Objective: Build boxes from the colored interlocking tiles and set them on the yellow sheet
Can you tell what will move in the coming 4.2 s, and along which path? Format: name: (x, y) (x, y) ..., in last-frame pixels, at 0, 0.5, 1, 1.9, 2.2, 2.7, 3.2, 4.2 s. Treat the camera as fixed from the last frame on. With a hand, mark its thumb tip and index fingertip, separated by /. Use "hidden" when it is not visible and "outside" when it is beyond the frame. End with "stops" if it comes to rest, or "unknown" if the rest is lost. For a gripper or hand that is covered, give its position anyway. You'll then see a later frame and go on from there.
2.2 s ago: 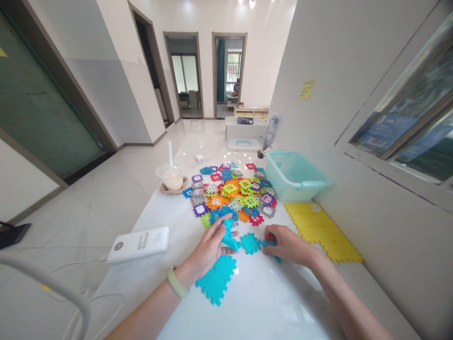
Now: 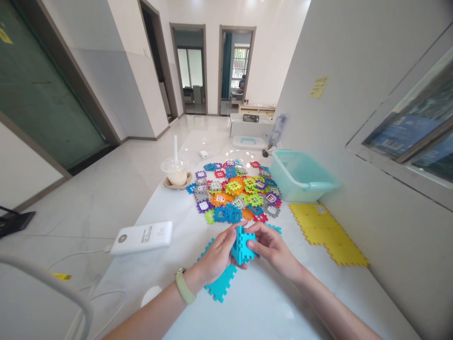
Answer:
teal interlocking tile box: (241, 246) (242, 243) (238, 238) (239, 239) (239, 240) (239, 236) (244, 241) (244, 237)
teal square tile: (247, 246) (245, 245) (239, 240) (240, 240) (240, 242) (240, 238) (252, 242) (251, 239)
left hand: (236, 229)/(244, 220) (243, 237)/(246, 223) (237, 230)/(239, 227) (252, 261)/(239, 225) (250, 262)/(238, 225) (246, 254)/(240, 223) (254, 266)/(242, 220) (241, 238)/(244, 218)
right hand: (250, 242)/(247, 236) (247, 243)/(253, 234) (249, 239)/(249, 234) (249, 239)/(252, 235) (250, 239)/(251, 234) (250, 238)/(250, 231) (255, 231)/(252, 230) (256, 233)/(251, 228)

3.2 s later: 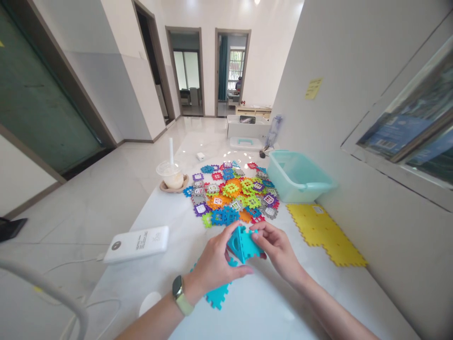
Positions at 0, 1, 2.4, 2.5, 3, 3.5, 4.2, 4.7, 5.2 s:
teal interlocking tile box: (241, 244) (241, 239) (222, 214) (223, 213) (220, 213) (226, 219) (226, 218) (225, 225) (237, 240)
teal square tile: (228, 272) (228, 272) (234, 260) (234, 259) (233, 258) (239, 269) (247, 249) (254, 235) (249, 242)
teal square tile: (218, 296) (218, 296) (224, 281) (225, 279) (224, 280) (231, 291) (239, 264) (245, 270) (245, 270)
teal square tile: (206, 250) (206, 250) (222, 250) (224, 248) (218, 249) (218, 260) stops
left hand: (252, 268)/(239, 221) (238, 240)/(241, 220) (218, 218)/(212, 208) (217, 217)/(213, 208) (215, 215)/(212, 208) (218, 220)/(216, 210) (219, 220)/(213, 209) (219, 217)/(224, 217) (228, 227)/(236, 218)
right hand: (252, 233)/(249, 232) (253, 235)/(248, 230) (235, 272)/(230, 255) (233, 259)/(234, 251) (238, 252)/(234, 248) (233, 250)/(236, 242) (247, 254)/(228, 243) (253, 233)/(251, 223) (251, 242)/(252, 227)

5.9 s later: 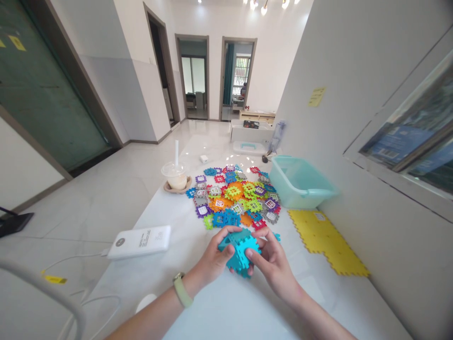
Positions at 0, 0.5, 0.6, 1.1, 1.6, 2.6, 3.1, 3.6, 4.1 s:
left hand: (233, 246)/(240, 233) (246, 271)/(239, 233) (247, 272)/(239, 234) (249, 276)/(240, 238) (247, 270)/(237, 231) (248, 273)/(240, 238) (243, 258)/(241, 235) (239, 247)/(240, 232) (238, 244)/(238, 238)
right hand: (248, 247)/(254, 240) (248, 256)/(246, 234) (248, 257)/(247, 234) (249, 257)/(248, 232) (249, 255)/(247, 230) (248, 251)/(247, 230) (258, 243)/(252, 227) (254, 242)/(249, 228) (251, 241)/(249, 238)

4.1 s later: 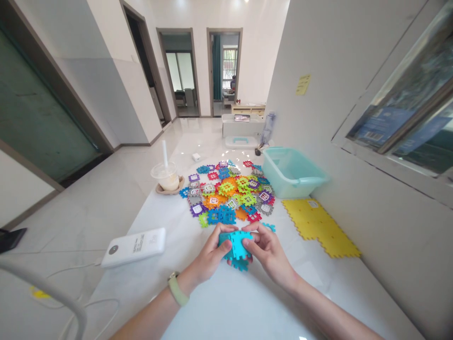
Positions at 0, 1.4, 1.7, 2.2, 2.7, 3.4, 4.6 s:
teal interlocking tile box: (235, 244) (223, 222) (225, 223) (225, 240) (222, 242) (222, 228) (234, 248)
teal square tile: (240, 264) (245, 250) (257, 232) (253, 236) (251, 235) (249, 240) (240, 253)
left hand: (231, 241)/(233, 235) (216, 222)/(223, 220) (218, 219)/(226, 221) (215, 224)/(228, 223) (219, 224)/(225, 227) (213, 216)/(221, 223) (228, 230)/(234, 228)
right hand: (244, 238)/(243, 234) (243, 259)/(238, 243) (253, 234)/(250, 220) (251, 240)/(246, 224) (250, 238)/(243, 230) (249, 233)/(243, 227) (240, 249)/(242, 241)

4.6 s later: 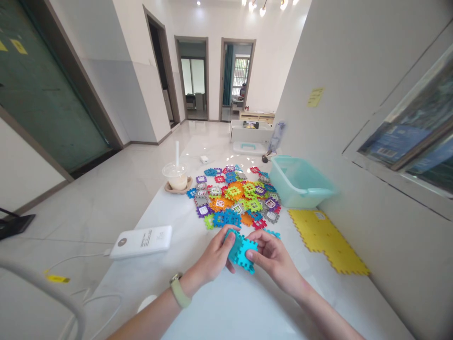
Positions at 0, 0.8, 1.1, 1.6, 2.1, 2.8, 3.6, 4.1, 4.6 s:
teal interlocking tile box: (240, 249) (240, 249) (241, 248) (241, 248) (241, 247) (234, 244) (229, 227) (208, 213) (219, 223)
teal square tile: (221, 254) (221, 254) (221, 254) (221, 254) (221, 254) (221, 254) (221, 254) (219, 260) (244, 263)
teal square tile: (212, 269) (212, 269) (212, 269) (212, 269) (212, 269) (212, 269) (212, 269) (208, 272) (230, 264)
left hand: (236, 231)/(240, 230) (234, 231)/(238, 230) (235, 234)/(239, 233) (245, 244)/(239, 233) (245, 251)/(239, 227) (236, 260)/(231, 236) (220, 233)/(218, 213) (194, 203)/(207, 201) unknown
right hand: (247, 251)/(248, 243) (247, 253)/(254, 248) (246, 253)/(253, 247) (245, 248)/(252, 244) (243, 254)/(250, 250) (250, 239)/(246, 229) (267, 239)/(262, 235) (221, 280)/(207, 259) (245, 272)/(230, 258)

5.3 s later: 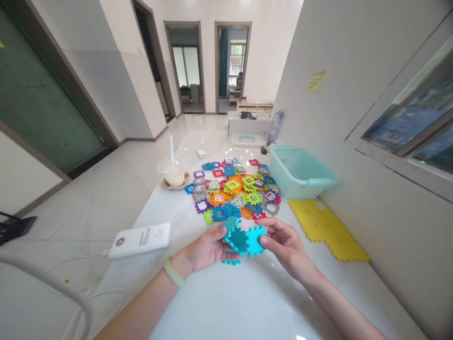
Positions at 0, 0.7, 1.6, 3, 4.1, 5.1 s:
teal interlocking tile box: (236, 236) (243, 245) (241, 244) (246, 242) (238, 231) (247, 241)
teal square tile: (256, 240) (246, 248) (240, 247) hidden hidden hidden
left hand: (227, 229)/(238, 226) (233, 229)/(244, 230) (247, 251)/(243, 232) (250, 266)/(243, 224) (241, 245)/(229, 207) (252, 261)/(244, 216)
right hand: (260, 237)/(256, 224) (251, 244)/(247, 234) (247, 243)/(244, 234) (248, 262)/(248, 234) (246, 250)/(246, 225) (252, 235)/(253, 228)

